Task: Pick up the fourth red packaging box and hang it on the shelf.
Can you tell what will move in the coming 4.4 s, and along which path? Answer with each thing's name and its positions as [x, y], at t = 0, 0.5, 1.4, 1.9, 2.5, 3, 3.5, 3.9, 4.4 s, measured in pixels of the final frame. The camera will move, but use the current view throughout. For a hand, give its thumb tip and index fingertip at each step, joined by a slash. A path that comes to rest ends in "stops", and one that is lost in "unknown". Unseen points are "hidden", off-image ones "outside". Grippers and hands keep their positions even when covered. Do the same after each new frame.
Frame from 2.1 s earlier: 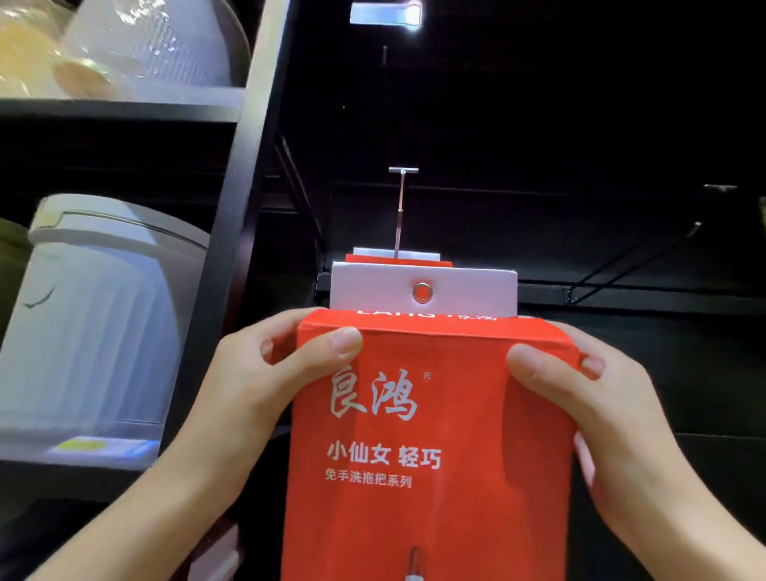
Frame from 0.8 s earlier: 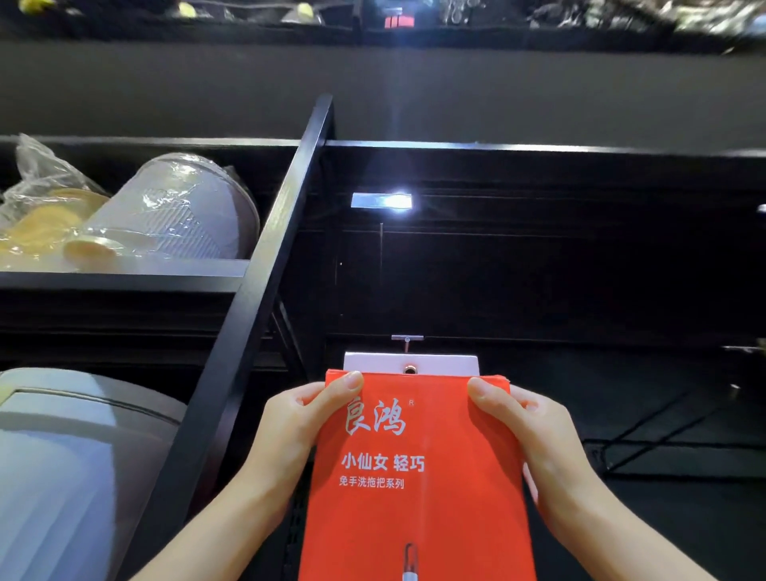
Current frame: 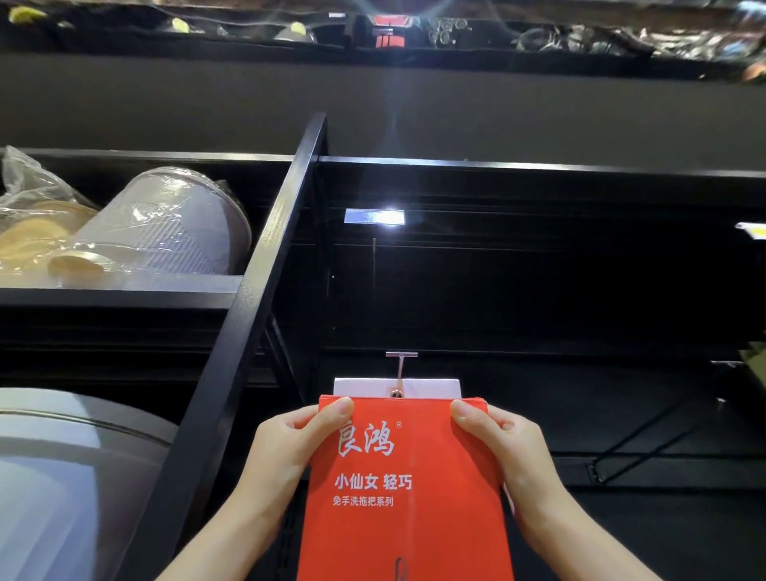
red mop packaging box: [405, 503] [412, 510] [409, 576] outside outside outside outside outside outside
left hand: [358, 409]/[363, 431] [363, 417]/[373, 438] [359, 422]/[361, 440] [363, 428]/[361, 453] [377, 451]/[380, 463] [371, 531]/[372, 508] outside outside outside
right hand: [450, 411]/[433, 420] [456, 424]/[438, 433] [452, 441]/[441, 471] [452, 438]/[433, 468] [437, 471]/[427, 465] [446, 548]/[437, 501] outside outside unknown

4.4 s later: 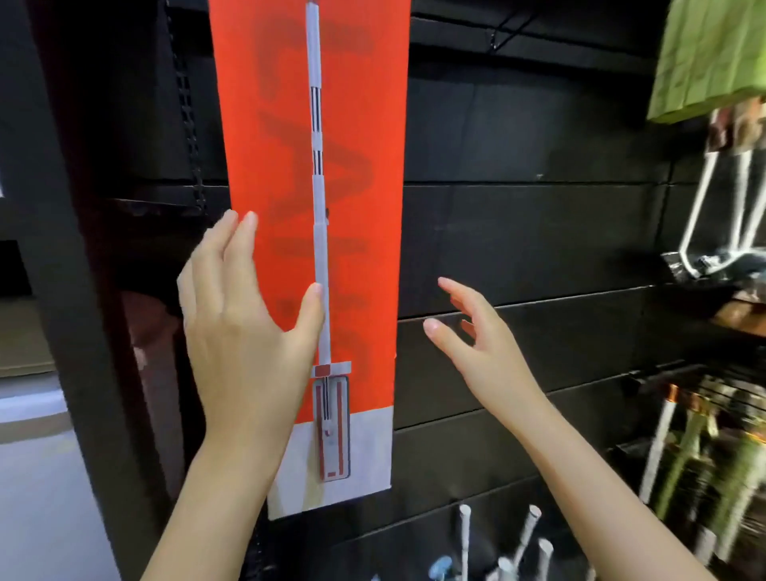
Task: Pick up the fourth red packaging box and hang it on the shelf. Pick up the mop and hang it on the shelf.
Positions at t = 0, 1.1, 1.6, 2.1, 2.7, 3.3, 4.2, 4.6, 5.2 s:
left hand: [310, 281]/[245, 216] outside unknown

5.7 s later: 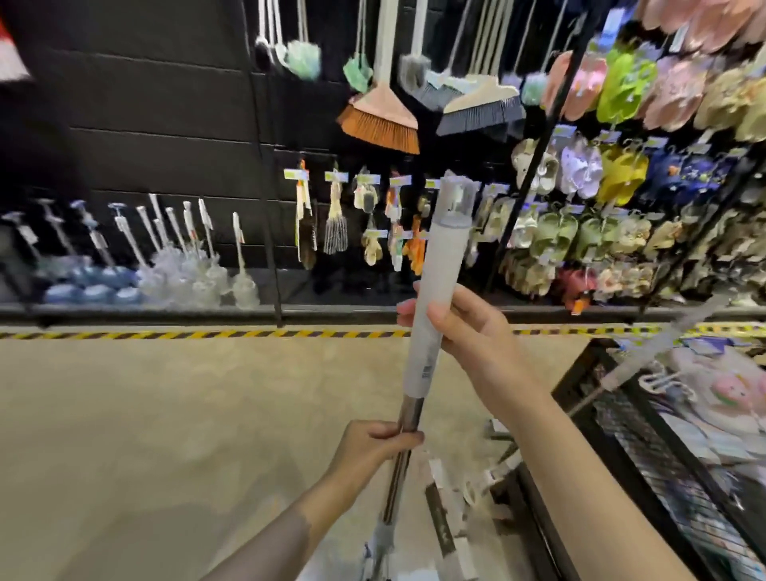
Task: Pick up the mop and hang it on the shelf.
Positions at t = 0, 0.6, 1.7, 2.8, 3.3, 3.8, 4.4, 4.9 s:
white mop with steel pole: [406, 437] [232, 362] [120, 215] [116, 101] [98, 47] outside outside outside
left hand: [424, 439]/[423, 436] [190, 310]/[194, 315] [58, 136]/[66, 145] [59, 33]/[69, 48] outside/[41, 5] outside outside outside
right hand: [426, 303]/[408, 294] [135, 199]/[136, 203] [3, 48]/[2, 52] outside outside outside outside outside

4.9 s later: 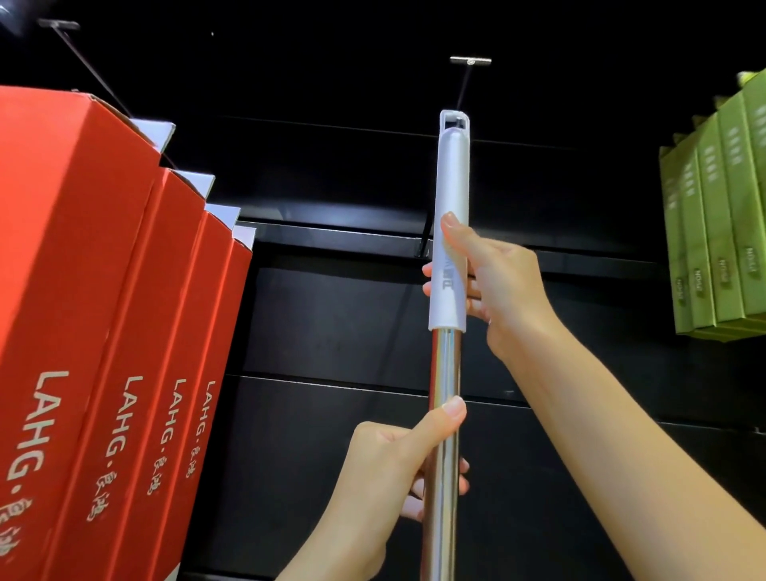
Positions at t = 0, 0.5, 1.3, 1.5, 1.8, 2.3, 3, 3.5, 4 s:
white mop with steel pole: [443, 443] [432, 465] [410, 469] [407, 463] [409, 461] [405, 452] [403, 508] [403, 533] [399, 553]
left hand: [464, 403]/[470, 470] [449, 427]/[454, 481] [422, 419]/[424, 457] [420, 417]/[420, 449] [419, 415]/[420, 444] [416, 414]/[415, 441] [410, 457]/[414, 457] [403, 535]/[402, 515] [374, 533]/[370, 515]
right hand: [442, 212]/[437, 248] [434, 251]/[432, 282] [414, 300]/[417, 321] [411, 307]/[412, 327] [409, 314]/[413, 329] [407, 322]/[411, 334] [408, 399]/[408, 393] [410, 401]/[408, 394] [437, 480]/[438, 457]

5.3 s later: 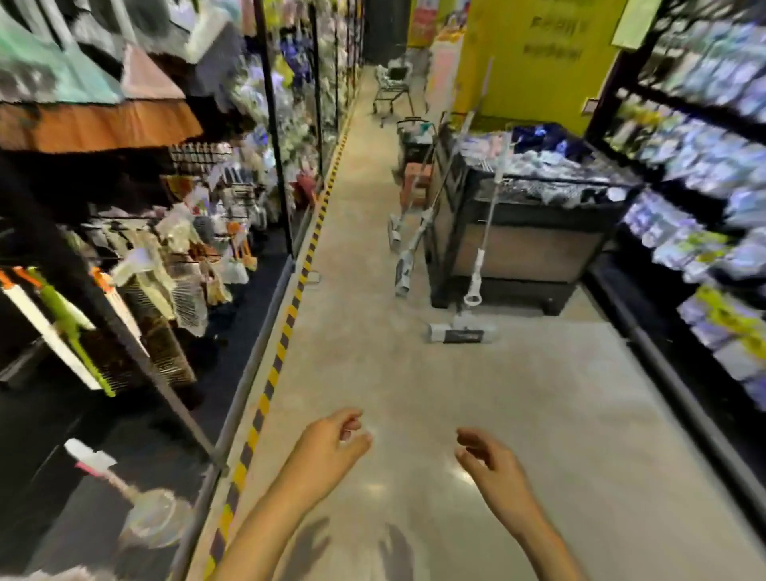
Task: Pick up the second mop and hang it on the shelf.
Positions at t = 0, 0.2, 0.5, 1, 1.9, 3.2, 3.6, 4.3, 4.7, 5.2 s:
white mop with steel pole: [485, 240] [485, 240] [485, 240] [485, 240] [485, 240] [482, 234] [464, 237] [425, 268] [397, 318] [331, 412]
left hand: [368, 440]/[362, 415] [400, 413]/[394, 397] [430, 316]/[422, 311] [527, 232]/[523, 231] [496, 175]/[489, 176] [506, 187]/[494, 192] [505, 180]/[504, 179] [483, 199]/[493, 200] [464, 223]/[461, 221] [406, 267]/[401, 275]
right hand: [455, 457]/[449, 438] [488, 412]/[482, 397] [528, 323]/[523, 316] [575, 265]/[573, 262] [526, 169]/[523, 169] [515, 142]/[514, 144] [514, 122]/[513, 120] [512, 121]/[496, 122] [503, 118]/[486, 122] [448, 142]/[439, 157]

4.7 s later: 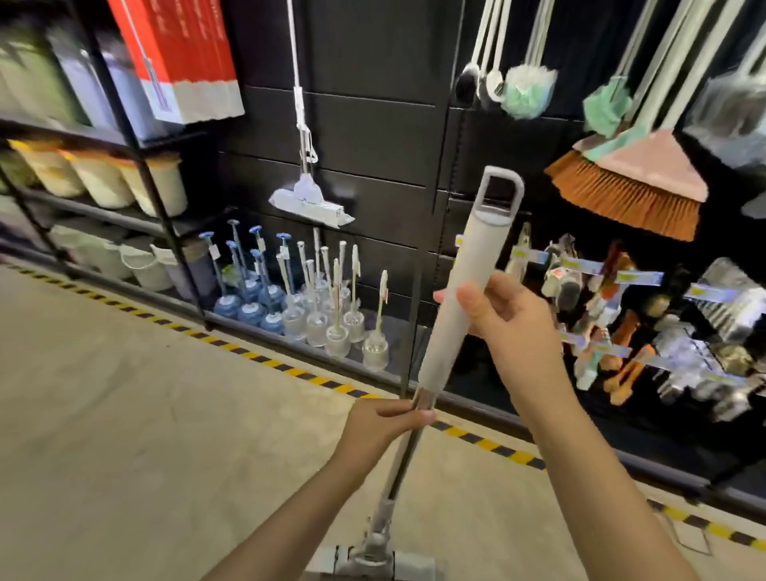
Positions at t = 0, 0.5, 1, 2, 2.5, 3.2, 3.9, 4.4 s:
white mop with steel pole: [410, 437] [317, 334] [286, 275] [263, 175] [275, 132] [292, 65] [279, 19] [275, 9]
left hand: [434, 418]/[434, 411] [321, 276]/[321, 279] [260, 201]/[256, 216] [234, 105]/[231, 117] [230, 63]/[233, 79] [229, 5]/[252, 34] outside outside
right hand: [462, 287]/[455, 270] [299, 165]/[292, 169] [222, 95]/[235, 124] [211, 37]/[212, 39] [210, 1]/[208, 4] outside outside outside

